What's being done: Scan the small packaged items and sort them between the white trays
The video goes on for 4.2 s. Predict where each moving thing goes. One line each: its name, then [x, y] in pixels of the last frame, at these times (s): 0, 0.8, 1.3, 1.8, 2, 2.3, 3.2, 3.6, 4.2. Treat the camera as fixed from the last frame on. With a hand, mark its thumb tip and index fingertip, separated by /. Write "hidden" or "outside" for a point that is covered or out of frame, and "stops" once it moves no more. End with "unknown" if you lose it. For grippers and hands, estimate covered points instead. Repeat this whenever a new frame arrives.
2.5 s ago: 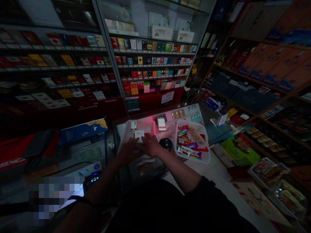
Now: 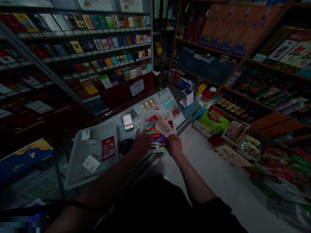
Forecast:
white packet with blue lettering: hidden [147, 131] [130, 128] [128, 131] [128, 132] [128, 132] [129, 132] [128, 132] [115, 136]
left hand: [148, 141]/[153, 142] [133, 128]/[135, 130] [112, 129]/[115, 130] [108, 133]/[111, 134] [108, 133]/[110, 133] [108, 133]/[110, 134] [109, 131]/[112, 131] [109, 130]/[112, 130] [88, 140]/[93, 140]
right hand: [168, 142]/[165, 141] [157, 130]/[155, 131] [138, 125]/[137, 127] [133, 128]/[133, 130] [133, 129]/[133, 131] [134, 131]/[133, 132] [133, 133]/[133, 133] [133, 131]/[133, 131] [120, 131]/[120, 132]

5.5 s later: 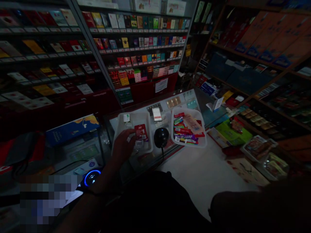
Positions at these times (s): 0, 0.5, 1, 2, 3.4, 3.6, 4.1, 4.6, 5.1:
long red snack stick: hidden hidden [193, 135] [187, 126] [167, 122] [166, 123] [165, 123] [157, 123] [141, 126]
left hand: [135, 136]/[136, 132] [162, 135]/[163, 132] [182, 132]/[181, 132] [182, 127]/[181, 124] [159, 121]/[159, 122] [157, 121]/[158, 122] [154, 123]/[156, 124] [146, 123]/[147, 123] [131, 126]/[133, 128]

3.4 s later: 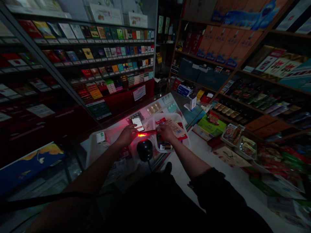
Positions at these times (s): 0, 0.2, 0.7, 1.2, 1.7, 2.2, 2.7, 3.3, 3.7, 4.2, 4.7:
long red snack stick: [148, 133] [147, 134] [146, 134] [137, 136] [119, 144] [114, 157] hidden hidden hidden hidden hidden
green and blue candy stick: [161, 128] [161, 128] [161, 128] [161, 128] [161, 128] [161, 128] [161, 128] [161, 128] [161, 128] [161, 128] [151, 129]
left hand: [139, 134]/[139, 134] [137, 135]/[138, 135] [134, 137]/[137, 137] [125, 139]/[126, 139] [106, 148]/[109, 149] [96, 157]/[100, 155] [127, 143]/[129, 141] [155, 134]/[157, 132] [156, 134]/[159, 132] [156, 131]/[156, 131] [148, 133]/[148, 131]
right hand: [159, 130]/[157, 132] [157, 131]/[156, 132] [156, 131]/[154, 133] [147, 131]/[146, 133] [132, 139]/[130, 140] [123, 149]/[121, 148] [139, 135]/[138, 133] [165, 134]/[164, 129] [165, 135]/[165, 130] [166, 128]/[165, 125] [159, 129]/[157, 129]

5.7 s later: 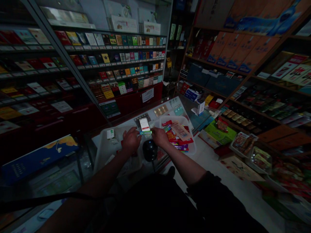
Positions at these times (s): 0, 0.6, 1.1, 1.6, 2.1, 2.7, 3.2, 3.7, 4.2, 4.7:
white packet with blue lettering: [120, 164] [120, 164] [120, 164] [120, 164] [120, 164] [120, 164] [120, 164] [120, 164] [115, 154] [101, 159]
green and blue candy stick: [145, 133] [146, 133] [146, 135] [145, 137] [146, 138] [137, 134] [130, 137] stops
left hand: [140, 136]/[141, 134] [141, 136]/[142, 137] [141, 137]/[141, 140] [139, 138]/[140, 141] [140, 140]/[141, 142] [132, 138]/[135, 140] [119, 140]/[118, 136] unknown
right hand: [153, 134]/[150, 130] [153, 133]/[151, 134] [153, 132]/[151, 136] [152, 133]/[150, 138] unknown

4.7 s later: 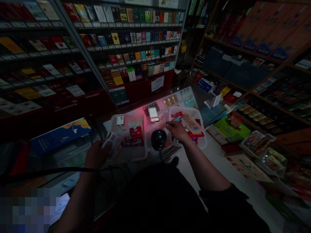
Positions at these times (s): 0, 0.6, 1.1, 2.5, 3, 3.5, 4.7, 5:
white packet with blue lettering: [112, 143] [126, 146] [123, 150] hidden hidden hidden hidden hidden
yellow and black battery pack: hidden hidden [180, 140] [180, 140] [184, 137] [175, 128] [161, 125] [159, 127]
left hand: [110, 144]/[106, 146] [124, 145]/[125, 141] [122, 156]/[122, 157] [176, 135]/[176, 136] [178, 133]/[178, 135] [168, 126]/[170, 127] [154, 125]/[155, 126] [153, 126]/[155, 126]
right hand: [166, 126]/[164, 124] [170, 127]/[168, 125] [175, 128]/[172, 127] [188, 140]/[185, 140] [189, 138]/[186, 139] [184, 126]/[182, 129] [168, 122]/[166, 122] [167, 123]/[165, 123]

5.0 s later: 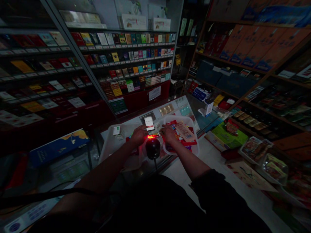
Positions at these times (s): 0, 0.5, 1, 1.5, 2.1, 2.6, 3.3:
yellow and black battery pack: [153, 136] [152, 134] [153, 135] [150, 134] [133, 129] [127, 132] [127, 132]
left hand: [148, 135]/[149, 135] [145, 134]/[148, 134] [148, 135]/[151, 132] [143, 134]/[146, 135] [127, 128]/[129, 129] [120, 124]/[121, 123] [141, 151]/[144, 150]
right hand: [160, 132]/[159, 132] [160, 130]/[158, 131] [161, 131]/[161, 133] [158, 130]/[157, 131] [140, 126]/[141, 127] [140, 123]/[140, 122] [163, 143]/[161, 141]

